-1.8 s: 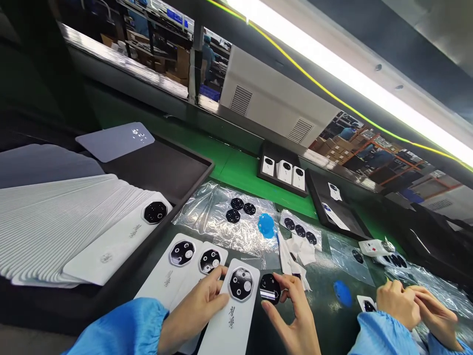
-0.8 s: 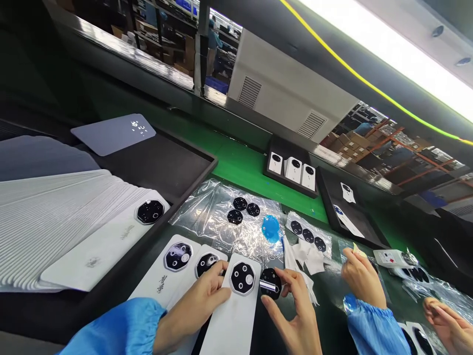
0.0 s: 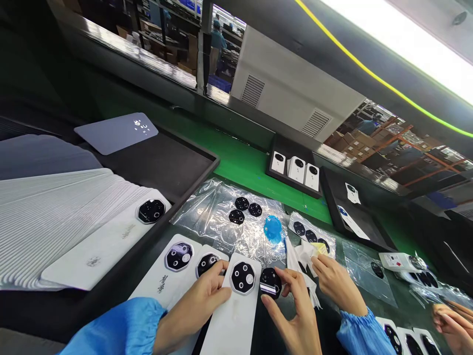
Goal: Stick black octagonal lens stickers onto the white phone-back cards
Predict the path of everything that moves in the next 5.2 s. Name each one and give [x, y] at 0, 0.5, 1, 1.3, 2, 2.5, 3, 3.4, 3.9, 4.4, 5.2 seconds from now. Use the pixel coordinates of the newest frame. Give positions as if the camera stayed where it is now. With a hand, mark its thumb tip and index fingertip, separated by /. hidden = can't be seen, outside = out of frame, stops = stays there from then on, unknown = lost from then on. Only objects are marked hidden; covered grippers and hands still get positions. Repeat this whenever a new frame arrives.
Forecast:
white phone-back card with gray reverse: [235, 310] [235, 309] [235, 312] [235, 311] [235, 309] [235, 309] [235, 309] [229, 311] [226, 316] [223, 319] [234, 312]
black octagonal lens sticker: [271, 282] [270, 282] [270, 284] [270, 283] [269, 283] [269, 283] [270, 284] [249, 325] [244, 323] [240, 324] [278, 292]
right hand: [267, 291]/[273, 270] [268, 291]/[273, 269] [267, 290]/[272, 270] [267, 292]/[272, 271] [266, 291]/[272, 269] [268, 291]/[273, 270] [267, 293]/[273, 271] [246, 343]/[251, 304] [238, 332]/[244, 301] [239, 332]/[237, 303] [282, 300]/[271, 276]

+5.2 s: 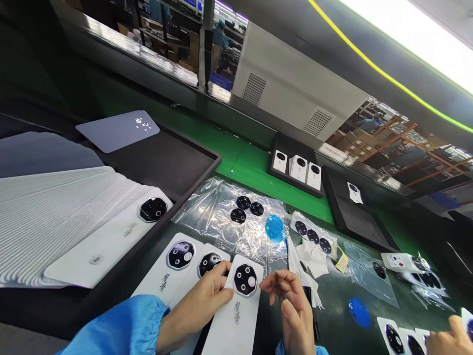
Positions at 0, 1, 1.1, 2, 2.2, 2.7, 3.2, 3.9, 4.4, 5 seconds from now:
white phone-back card with gray reverse: [236, 312] [237, 312] [237, 313] [236, 312] [236, 312] [234, 316] [233, 316] [233, 316] [230, 318] [223, 324]
black octagonal lens sticker: [280, 292] [280, 291] [278, 291] [274, 286] [273, 286] [249, 284] [246, 283] [246, 282] [244, 283] [240, 287]
left hand: [241, 291]/[241, 276] [244, 291]/[242, 278] [244, 291]/[242, 278] [243, 292]/[244, 276] [243, 293]/[243, 276] [241, 293]/[243, 274] [241, 295]/[243, 277] [238, 290]/[242, 275] [232, 281]/[238, 274] [236, 280]/[237, 278]
right hand: [284, 300]/[274, 276] [280, 300]/[279, 278] [278, 300]/[278, 278] [269, 291]/[275, 273] [268, 291]/[275, 273] [248, 293]/[251, 272] [245, 293]/[246, 272] [242, 295]/[245, 272] [238, 299]/[245, 273] [230, 293]/[244, 277]

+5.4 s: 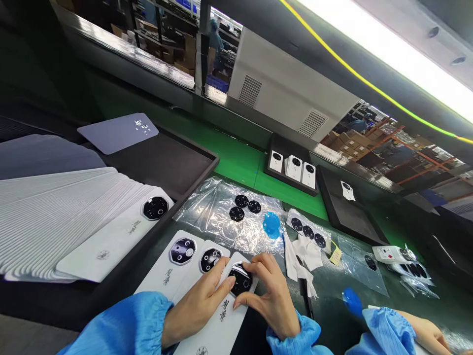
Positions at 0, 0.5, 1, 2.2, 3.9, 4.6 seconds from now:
white phone-back card with gray reverse: [224, 315] [224, 311] [225, 315] [229, 316] [180, 268] [185, 271]
left hand: [236, 276]/[237, 264] [234, 272]/[233, 261] [247, 276]/[245, 267] [241, 283]/[236, 261] [166, 217]/[169, 225] [176, 259]/[173, 268]
right hand: [227, 292]/[242, 271] [239, 285]/[242, 259] [261, 272]/[250, 264] [252, 277]/[245, 280] [246, 259]/[239, 250] [241, 257]/[234, 256]

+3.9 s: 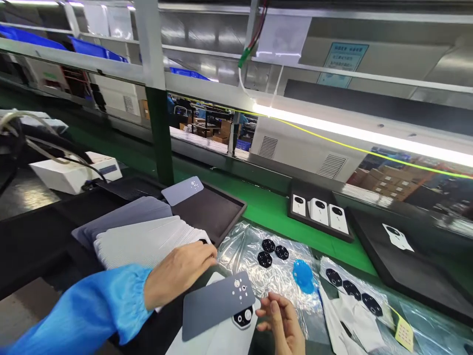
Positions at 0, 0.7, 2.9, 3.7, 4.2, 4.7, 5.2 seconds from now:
white phone-back card: [231, 340] [231, 340] [231, 340] [229, 349] outside [241, 350] [248, 313]
left hand: [211, 255]/[211, 263] [213, 298]/[210, 310] [184, 320]/[205, 284] outside outside/[237, 320] [239, 336]/[240, 295] [249, 309]/[249, 280]
right hand: [274, 300]/[268, 295] [270, 302]/[263, 304] [260, 302]/[253, 295] [254, 291]/[249, 299] [264, 296]/[260, 313] [263, 263]/[265, 256] [262, 262]/[266, 253]

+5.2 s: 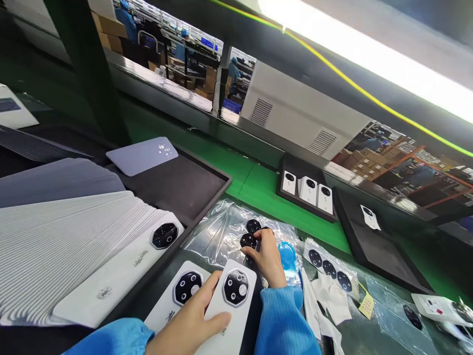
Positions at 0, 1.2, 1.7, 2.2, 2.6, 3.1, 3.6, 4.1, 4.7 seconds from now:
black octagonal lens sticker: [249, 243] [247, 242] [247, 243] [248, 245] [259, 247] [262, 259] [262, 260] [263, 261] [237, 284]
left hand: [227, 315]/[230, 270] [234, 307]/[235, 271] [233, 309]/[231, 271] [232, 307]/[232, 273] [235, 307]/[233, 273] [237, 307]/[233, 271] [237, 306]/[233, 271] [237, 310]/[236, 275] [233, 307]/[233, 272]
right hand: [247, 246]/[252, 237] [247, 248]/[246, 232] [244, 250]/[246, 233] [245, 249]/[249, 236] [257, 254]/[259, 238] [261, 264]/[263, 250] [262, 264]/[263, 250] [262, 265]/[264, 251] [241, 294]/[239, 271]

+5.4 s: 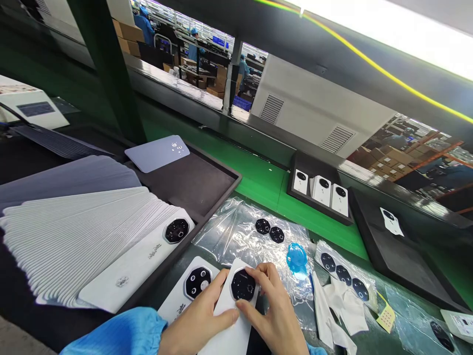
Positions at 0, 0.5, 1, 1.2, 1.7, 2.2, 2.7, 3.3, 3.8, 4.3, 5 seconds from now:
white phone-back card: [231, 325] [231, 325] [231, 325] [231, 326] [229, 325] [228, 324] [227, 323] [225, 327] [226, 332] [224, 332] [223, 336]
black octagonal lens sticker: [243, 286] [243, 286] [244, 286] [243, 286] [242, 286] [242, 284] [241, 283] [242, 288] [243, 292] [242, 295] [241, 298]
left hand: [236, 313]/[244, 274] [235, 312]/[244, 276] [234, 311]/[236, 270] [233, 310]/[227, 268] [237, 311]/[231, 267] [235, 308]/[238, 267] [235, 308]/[238, 267] [236, 294]/[237, 269] [235, 302]/[224, 269] [233, 298]/[227, 270] [231, 294]/[230, 272]
right hand: [246, 299]/[243, 272] [246, 299]/[242, 272] [245, 302]/[241, 273] [245, 300]/[241, 272] [244, 300]/[238, 271] [245, 292]/[244, 271] [250, 292]/[246, 277] [248, 299]/[252, 275] [250, 299]/[250, 275] [243, 307]/[247, 281] [237, 313]/[245, 289]

